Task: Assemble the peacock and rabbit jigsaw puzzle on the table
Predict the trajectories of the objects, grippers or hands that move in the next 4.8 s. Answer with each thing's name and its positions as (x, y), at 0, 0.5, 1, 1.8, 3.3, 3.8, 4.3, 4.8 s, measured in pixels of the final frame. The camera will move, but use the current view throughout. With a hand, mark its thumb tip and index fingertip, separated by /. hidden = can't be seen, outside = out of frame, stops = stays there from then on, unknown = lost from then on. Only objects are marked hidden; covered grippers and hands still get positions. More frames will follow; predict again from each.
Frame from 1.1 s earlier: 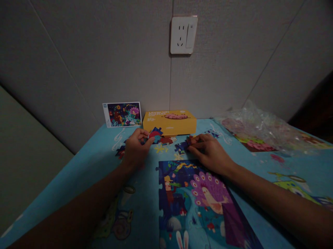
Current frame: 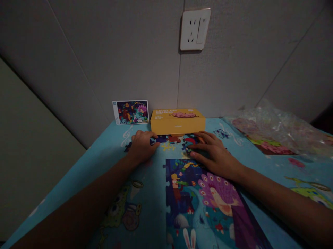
navy puzzle piece with brown patch: (153, 141) (148, 144) (161, 149) (160, 152) (155, 153) (157, 158) (158, 183) (156, 181)
left hand: (157, 143)/(157, 140) (144, 135)/(144, 136) (157, 152)/(159, 146) (151, 150)/(153, 148) (151, 159)/(158, 148) (158, 160)/(159, 151) (160, 183)/(158, 174) (164, 158)/(160, 164)
right hand: (191, 154)/(188, 149) (193, 153)/(190, 148) (194, 153)/(190, 149) (195, 153)/(190, 149) (196, 153)/(191, 148) (197, 153)/(192, 149) (197, 153)/(192, 148) (199, 150)/(194, 148)

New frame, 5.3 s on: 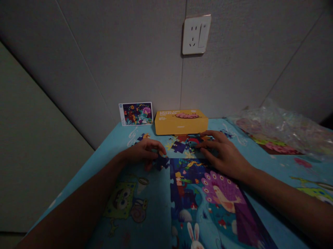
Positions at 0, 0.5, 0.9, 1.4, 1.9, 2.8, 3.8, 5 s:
navy puzzle piece with orange curl: (144, 138) (144, 138) (144, 138) (144, 138) (144, 138) (161, 142) (171, 170) (165, 167)
navy puzzle piece with brown patch: (161, 163) (165, 161) (151, 171) (151, 171) (151, 171) (151, 171) (151, 171) hidden
left hand: (161, 159)/(165, 157) (164, 158)/(159, 154) (132, 134)/(131, 140) (143, 150)/(137, 144) (142, 138)/(140, 136) (159, 145)/(153, 137) (169, 168)/(176, 158) (162, 171)/(164, 173)
right hand: (203, 149)/(197, 147) (205, 147)/(198, 146) (204, 148)/(198, 147) (203, 148)/(197, 147) (202, 149)/(197, 148) (205, 151)/(195, 147) (192, 185)/(172, 174) (192, 189)/(175, 180)

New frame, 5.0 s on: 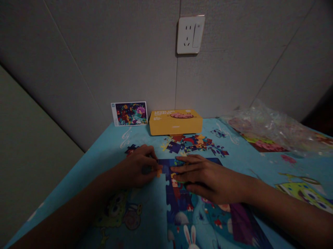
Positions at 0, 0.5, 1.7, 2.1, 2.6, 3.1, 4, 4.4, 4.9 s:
navy puzzle piece with brown patch: hidden hidden (135, 166) (137, 160) (137, 161) (146, 152) (148, 150) stops
left hand: (158, 173)/(159, 175) (152, 169)/(167, 148) (141, 156)/(130, 154) (148, 160)/(136, 156) (142, 168)/(134, 165) (145, 157)/(144, 150) (138, 149)/(132, 147) (138, 148)/(129, 151) (136, 146)/(128, 145)
right hand: (188, 191)/(171, 182) (188, 188)/(174, 175) (189, 181)/(180, 183) (188, 181)/(179, 182) (188, 182)/(179, 181) (189, 180)/(180, 181) (190, 180)/(181, 180) (189, 179)/(181, 178) (197, 146)/(194, 138)

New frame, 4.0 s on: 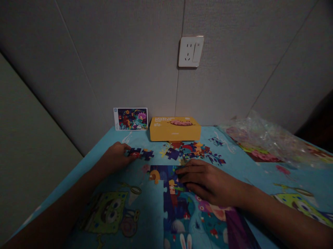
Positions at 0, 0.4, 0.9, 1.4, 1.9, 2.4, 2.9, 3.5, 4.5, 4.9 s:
navy puzzle piece with red patch: (134, 152) (133, 151) (133, 150) (143, 143) (150, 155) (171, 165) (168, 151) (160, 146) hidden hidden
left hand: (138, 153)/(131, 150) (137, 152)/(128, 155) (136, 150)/(128, 149) (143, 145)/(136, 140) (149, 154)/(147, 156) (160, 175)/(174, 159) (155, 168)/(169, 155) (159, 168)/(161, 154) (164, 182)/(175, 160) (160, 171)/(164, 151)
right hand: (187, 186)/(179, 186) (187, 185)/(178, 184) (195, 152)/(193, 145) (190, 155)/(186, 149) (191, 150)/(188, 148) (183, 169)/(176, 164) (185, 164)/(175, 156) (192, 156)/(190, 152) (185, 163)/(183, 162) (199, 149)/(196, 152)

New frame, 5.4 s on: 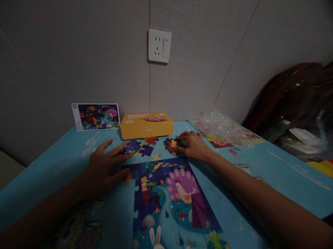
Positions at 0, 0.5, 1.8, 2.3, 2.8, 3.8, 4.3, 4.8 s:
orange and yellow patterned puzzle piece: (172, 145) (163, 149) (124, 148) (124, 148) hidden hidden hidden hidden
purple puzzle piece with orange figure: hidden hidden (175, 143) (157, 161) (177, 132) hidden hidden hidden
dark purple puzzle piece: hidden hidden hidden hidden hidden (167, 141) (169, 141) (158, 144)
right hand: (174, 147)/(176, 140) (167, 147)/(170, 150) (178, 140)/(180, 144) (158, 153)/(164, 154) (179, 131)/(182, 137) (169, 144)/(170, 144) (169, 143)/(171, 140) (162, 147)/(165, 146)

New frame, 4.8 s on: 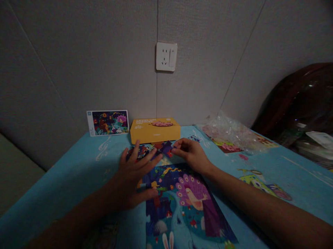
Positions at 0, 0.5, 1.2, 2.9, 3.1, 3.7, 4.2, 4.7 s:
dark purple puzzle piece: (166, 149) (166, 156) (164, 169) stops
teal patterned puzzle piece: hidden (181, 147) (178, 140) (175, 175) (175, 175) (174, 173) (173, 164) (171, 168)
left hand: (154, 190)/(159, 157) (151, 184)/(154, 159) outside outside outside outside/(191, 241) (164, 242)/(172, 203) outside/(166, 246)
right hand: (170, 152)/(173, 150) (182, 149)/(186, 146) (180, 142)/(183, 139) (177, 178)/(178, 177) (177, 177)/(177, 176) (176, 175)/(176, 174) (175, 166)/(176, 166) (174, 170)/(177, 171)

